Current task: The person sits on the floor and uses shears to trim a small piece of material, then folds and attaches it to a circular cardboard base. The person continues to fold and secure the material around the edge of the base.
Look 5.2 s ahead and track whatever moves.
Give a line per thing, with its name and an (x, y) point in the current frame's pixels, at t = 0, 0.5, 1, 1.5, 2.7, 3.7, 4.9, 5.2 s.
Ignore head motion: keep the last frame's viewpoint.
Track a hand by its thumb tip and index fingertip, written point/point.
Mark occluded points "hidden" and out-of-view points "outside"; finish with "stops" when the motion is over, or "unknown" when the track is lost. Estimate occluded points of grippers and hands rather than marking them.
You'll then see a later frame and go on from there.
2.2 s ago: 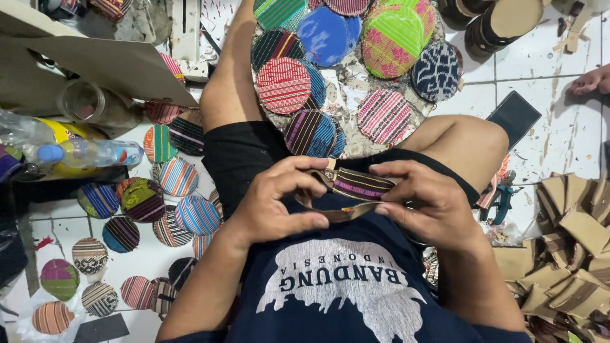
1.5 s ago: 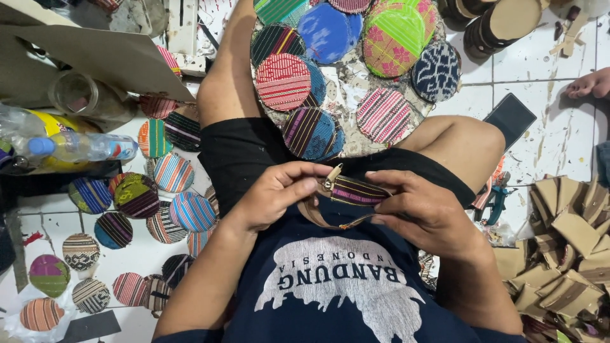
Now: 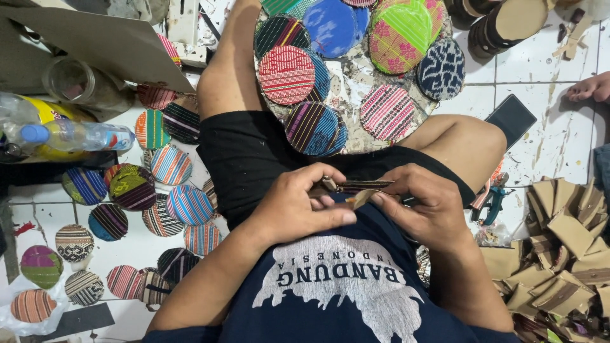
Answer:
tan zippered fabric band: (355, 191) (358, 197) (359, 196) (360, 192) (362, 199) (324, 193) (332, 198) (326, 194)
black shears: hidden hidden hidden hidden (447, 211) (395, 208) (386, 205) (406, 183)
left hand: (349, 222)/(341, 182) (348, 212)/(345, 193) (344, 205)/(343, 193) (334, 199)/(332, 190) (364, 214)/(365, 197) (331, 189)/(333, 181) (336, 195)/(337, 193) (325, 187)/(329, 184)
right hand: (372, 195)/(381, 196) (374, 197)/(383, 198) (376, 200)/(381, 184) (385, 193)/(387, 181) (369, 205)/(372, 210) (384, 235)/(398, 207) (378, 233)/(399, 201) (400, 210)/(426, 195)

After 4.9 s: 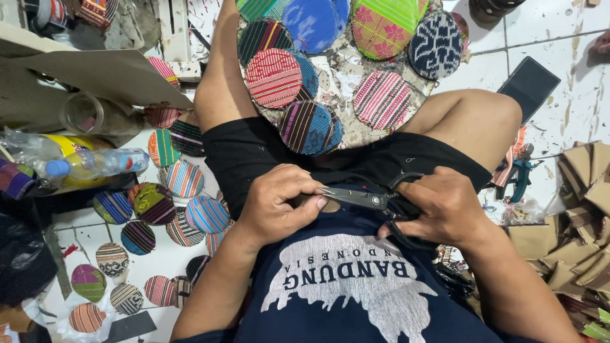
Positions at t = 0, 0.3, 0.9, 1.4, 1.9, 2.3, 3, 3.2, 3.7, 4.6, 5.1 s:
tan zippered fabric band: (319, 201) (316, 196) (330, 203) (366, 168) (368, 171) (353, 191) (326, 184) (320, 181) (309, 196) (320, 193) (337, 196)
black shears: (377, 201) (405, 173) (390, 184) (361, 207) (361, 207) (361, 207) (401, 190) (404, 191) (383, 201) (385, 200) (395, 194)
left hand: (323, 197)/(325, 195) (314, 189)/(317, 186) (351, 183)/(358, 176) (346, 195)/(339, 169) (336, 185)/(335, 173) (345, 208)/(343, 174) (327, 182)/(326, 174) (319, 179)/(319, 172) (327, 194)/(327, 191) (328, 190)/(328, 188) (345, 196)/(345, 191)
right hand: (377, 229)/(397, 194) (405, 200)/(431, 182) (352, 205)/(344, 199) (393, 163)/(396, 159) (396, 165)/(401, 158) (373, 193)/(377, 190) (421, 211)/(435, 196) (432, 218)/(439, 201) (383, 230)/(401, 190) (394, 222)/(410, 192) (403, 209)/(403, 191)

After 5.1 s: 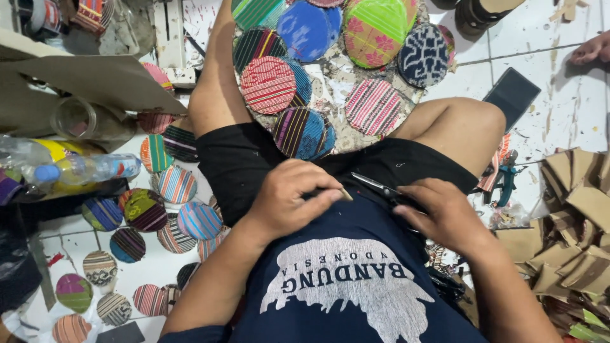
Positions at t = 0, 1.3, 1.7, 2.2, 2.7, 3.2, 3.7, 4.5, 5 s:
tan zippered fabric band: (334, 192) (364, 173) (364, 167) (356, 168) (321, 165) (315, 182) (305, 194) (307, 194) (330, 188)
black shears: (389, 192) (390, 195) (390, 195) (390, 195) (383, 188) (408, 194) (377, 197) (376, 201) (378, 179)
left hand: (342, 192)/(341, 188) (325, 182)/(321, 161) (313, 167)/(312, 152) (299, 162)/(299, 153) (296, 172)/(293, 165) (310, 182)/(310, 177) (325, 193)/(325, 194) (329, 193)/(330, 193) (340, 189)/(343, 183)
right hand: (397, 208)/(397, 190) (416, 176)/(414, 169) (417, 171)/(415, 166) (404, 170)/(402, 169) (380, 194)/(383, 178) (417, 218)/(425, 198) (379, 218)/(392, 177) (375, 226)/(391, 194) (338, 193)/(345, 179)

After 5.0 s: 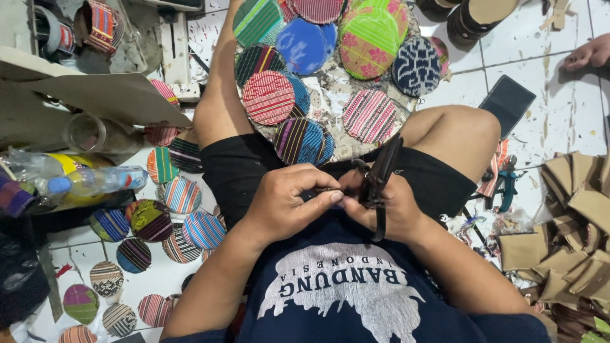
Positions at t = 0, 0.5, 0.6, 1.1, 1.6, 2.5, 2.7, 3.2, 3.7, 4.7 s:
tan zippered fabric band: (329, 192) (335, 181) (335, 181) (340, 189) (342, 192) (333, 191) (333, 191) (297, 201) (303, 207) (315, 199)
black shears: (376, 183) (409, 159) (406, 158) (420, 156) (408, 167) (398, 165) (393, 166) (380, 198) (382, 204) (394, 184)
left hand: (338, 193)/(341, 186) (341, 181)/(336, 167) (340, 181)/(336, 170) (341, 193)/(339, 182) (340, 196)/(339, 182) (336, 192)/(336, 184) (334, 191)/(333, 185) (317, 199)/(315, 192) (324, 208)/(319, 205) (325, 203)/(325, 196)
right hand: (337, 197)/(344, 183) (340, 185)/(359, 169) (341, 184)/(357, 170) (355, 190)/(371, 164) (348, 193)/(363, 176) (345, 191)/(361, 177) (343, 192)/(357, 178) (379, 220)/(400, 189) (383, 231)/(404, 191) (389, 212)/(413, 187)

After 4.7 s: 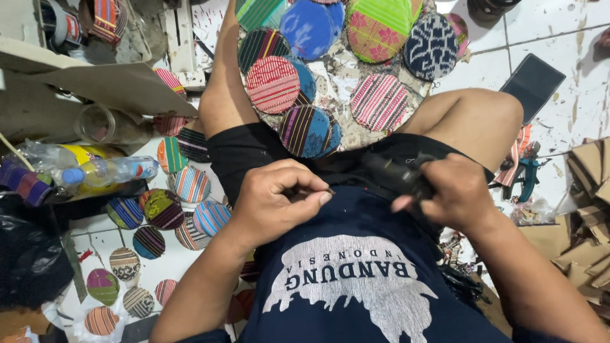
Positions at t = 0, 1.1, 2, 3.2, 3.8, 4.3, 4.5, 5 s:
tan zippered fabric band: (315, 191) (325, 170) (340, 172) (308, 209) (402, 159) (415, 159) (413, 153) (363, 179)
black shears: (400, 175) (395, 215) stops
blue and purple striped fabric disc: (306, 131) (306, 131) (306, 131) (306, 131) (309, 144) (315, 151) (301, 145) (283, 149)
left hand: (325, 195)/(325, 189) (289, 154)/(308, 145) (305, 174)/(315, 159) (274, 197)/(299, 172) (311, 158)/(278, 134) (302, 146)/(296, 142) (283, 146)/(277, 138) (272, 155)/(263, 141)
right hand: (395, 204)/(422, 177) (333, 191)/(333, 156) (380, 155)/(371, 143) (336, 248)/(322, 223) (396, 190)/(396, 162) (473, 162)/(430, 129) (427, 179)/(425, 137) (374, 210)/(361, 189)

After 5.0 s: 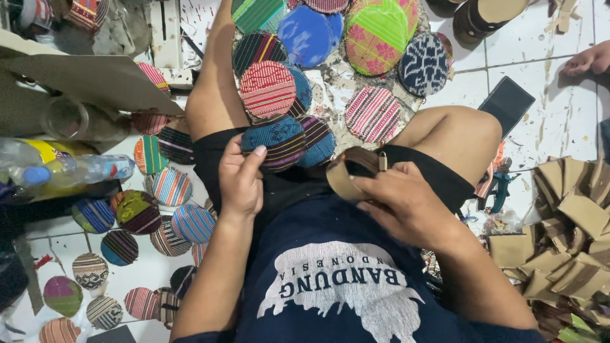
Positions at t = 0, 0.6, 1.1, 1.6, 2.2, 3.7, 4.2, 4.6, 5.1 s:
tan zippered fabric band: (355, 173) (316, 228) (333, 202) (333, 201) (323, 193) (336, 205) (342, 205) stops
blue and purple striped fabric disc: (274, 143) (327, 179) (331, 179) (325, 180) (323, 163) (332, 184) (337, 185) (340, 186) (344, 187)
left hand: (263, 147)/(253, 133) (301, 177)/(321, 171) (323, 197)/(320, 196) (322, 199)/(320, 200) (311, 172)/(310, 164) (332, 200)/(330, 196) (339, 199)/(337, 195) (339, 197)/(335, 195) (339, 200)/(335, 201)
right hand: (364, 205)/(353, 183) (333, 244)/(307, 222) (346, 206)/(344, 191) (343, 196)/(349, 195) (340, 191)/(343, 186) (351, 197)/(353, 197) (358, 196)/(364, 197) stops

